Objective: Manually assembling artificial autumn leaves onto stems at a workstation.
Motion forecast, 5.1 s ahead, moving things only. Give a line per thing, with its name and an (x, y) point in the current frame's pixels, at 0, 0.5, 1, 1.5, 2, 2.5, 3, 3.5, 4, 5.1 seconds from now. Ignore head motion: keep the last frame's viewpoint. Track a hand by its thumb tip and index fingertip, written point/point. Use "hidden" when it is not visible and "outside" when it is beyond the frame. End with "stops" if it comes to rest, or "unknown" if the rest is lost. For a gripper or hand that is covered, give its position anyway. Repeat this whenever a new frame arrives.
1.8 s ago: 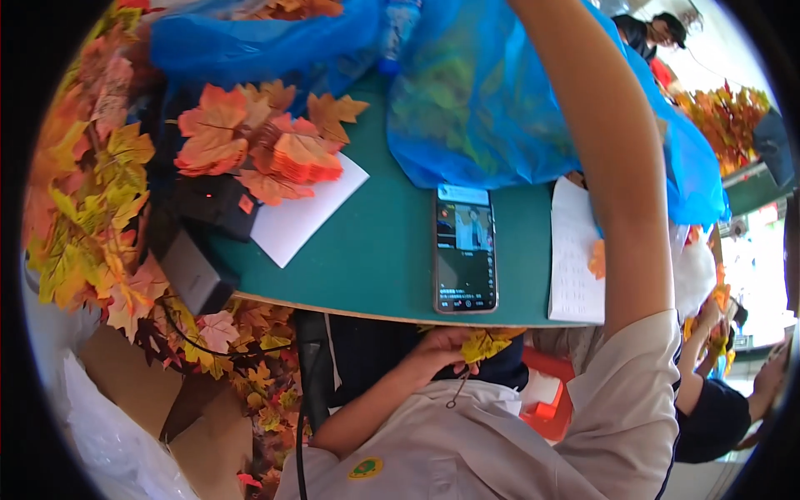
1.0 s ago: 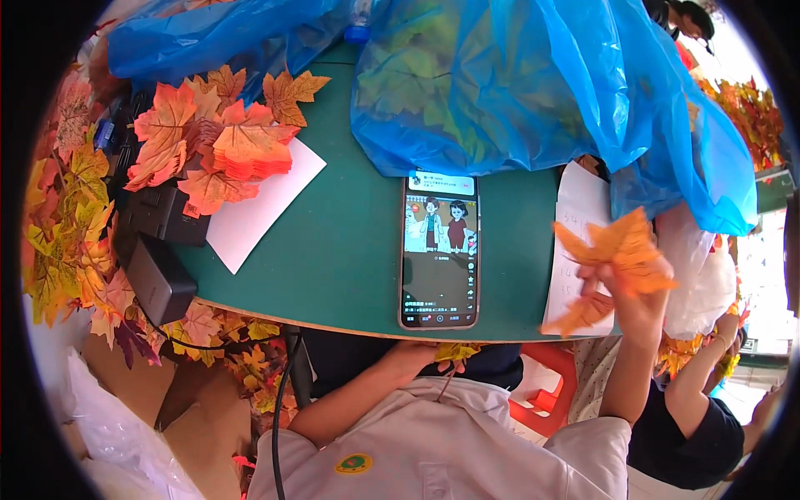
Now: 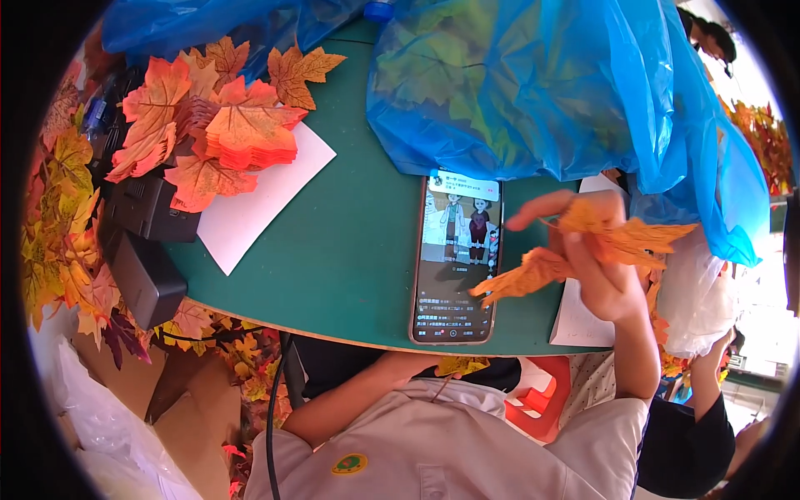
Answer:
orange maple leaf sprig: (581, 250) (518, 453) (457, 402) (479, 392) (477, 392) (468, 402) (481, 396) (486, 396) (484, 395) (501, 371)
left hand: (450, 355)/(457, 345) (450, 355)/(459, 339) (453, 369)/(462, 351) (448, 368)/(458, 348) (454, 363)/(460, 343) (458, 359)/(464, 338) (456, 366)/(463, 344) (458, 363)/(464, 340) (462, 362)/(468, 338) (459, 370)/(472, 356)
right hand: (566, 234)/(563, 225) (531, 411)/(533, 397) (479, 376)/(483, 367) (482, 377)/(487, 370) (481, 380)/(484, 365) (481, 381)/(477, 363) (478, 387)/(476, 368) (482, 383)/(476, 367) (480, 385)/(474, 367) (490, 373)/(488, 372)

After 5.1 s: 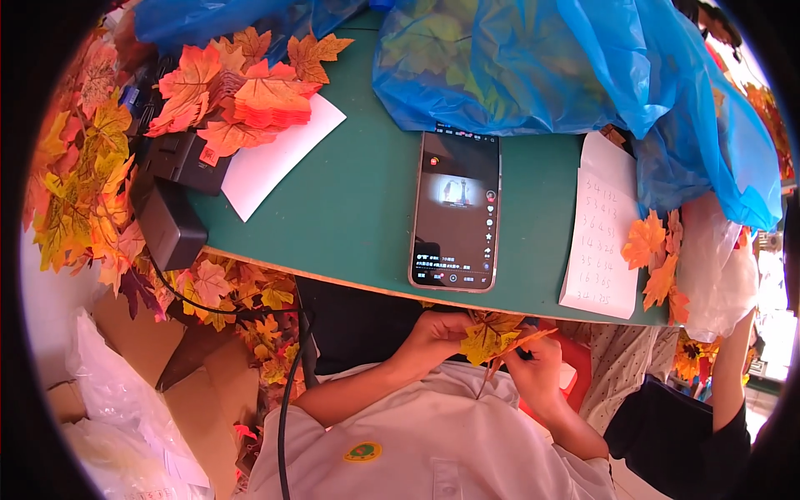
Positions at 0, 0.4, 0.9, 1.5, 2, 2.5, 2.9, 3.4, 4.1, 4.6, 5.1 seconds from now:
stem with yellow-green leaves: (489, 337) (477, 333) (471, 333) (473, 334) (479, 343) (491, 314) (503, 318) (499, 325) (482, 320) (498, 314) (486, 313)
orange maple leaf sprig: (515, 346) (497, 357) (483, 364) (488, 358) (491, 356) (451, 338) (464, 354) (478, 344) (463, 355) (454, 335) (460, 329)
left hand: (472, 344)/(485, 330) (469, 338)/(483, 329) (464, 338)/(483, 330) (464, 347)/(485, 328) (474, 350)/(484, 340) (477, 336)/(488, 337) (477, 345)/(486, 348) (469, 351)/(499, 342) (468, 363)/(480, 341) (482, 370)/(487, 349) (474, 365)/(482, 339)
right hand: (503, 348)/(501, 346) (524, 377)/(546, 310) (560, 311)/(578, 263) (501, 349)/(504, 339) (499, 353)/(504, 345) (507, 337)/(505, 329) (516, 347)/(513, 338) (518, 339)/(521, 330) (496, 361)/(506, 337) (488, 347)/(497, 339) (487, 341)/(497, 337)

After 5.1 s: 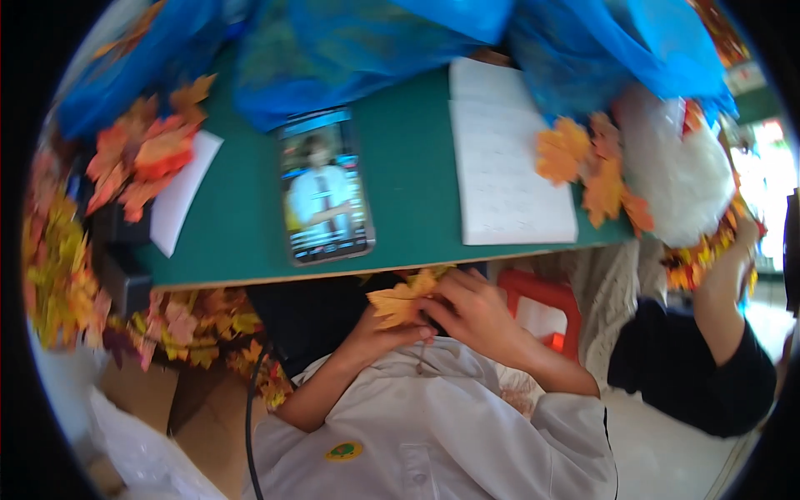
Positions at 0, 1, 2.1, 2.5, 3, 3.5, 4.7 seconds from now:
stem with yellow-green leaves: (425, 278) (412, 270) (425, 293) (424, 290) (425, 289) (423, 289) (387, 273)
orange maple leaf sprig: (402, 300) (410, 294) (451, 302) (450, 301) (453, 302) (447, 301) (385, 286)
red and maroon leaf sprig: hidden hidden hidden (579, 99) (539, 191) (472, 164) (415, 363)
left hand: (430, 334)/(433, 305) (409, 318)/(411, 291) (437, 325)/(446, 299) (434, 325)/(445, 300) (441, 323)/(449, 298) (434, 321)/(442, 297) (405, 288)/(404, 278)
right hand: (432, 306)/(439, 299) (733, 116)/(734, 109) unknown

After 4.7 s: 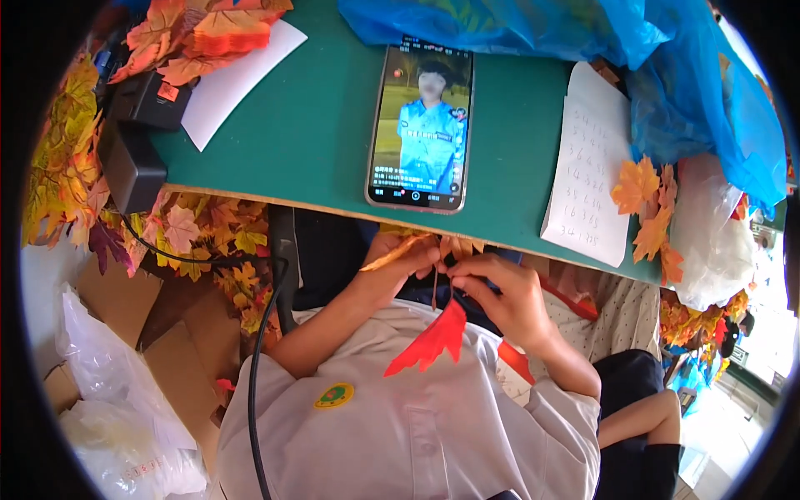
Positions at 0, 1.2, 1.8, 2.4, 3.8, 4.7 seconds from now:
stem with yellow-green leaves: (425, 237) (431, 252) (414, 250) (428, 262) (419, 265) (421, 264)
orange maple leaf sprig: (419, 250) (406, 264) (409, 272) (438, 294) (444, 282) (441, 285)
red and maroon leaf sprig: (434, 337) (421, 317) (463, 297) (473, 287) (472, 275) (470, 275)
left hand: (440, 258)/(440, 247) (448, 264)/(447, 259) (442, 251)/(442, 241) (436, 273)/(438, 245) (438, 263)/(426, 229) (430, 266)/(433, 242)
right hand: (463, 286)/(464, 275) (465, 275)/(468, 268) (466, 283)/(472, 266) (480, 284)/(475, 278) (472, 265)/(465, 253) (462, 272)/(459, 249)

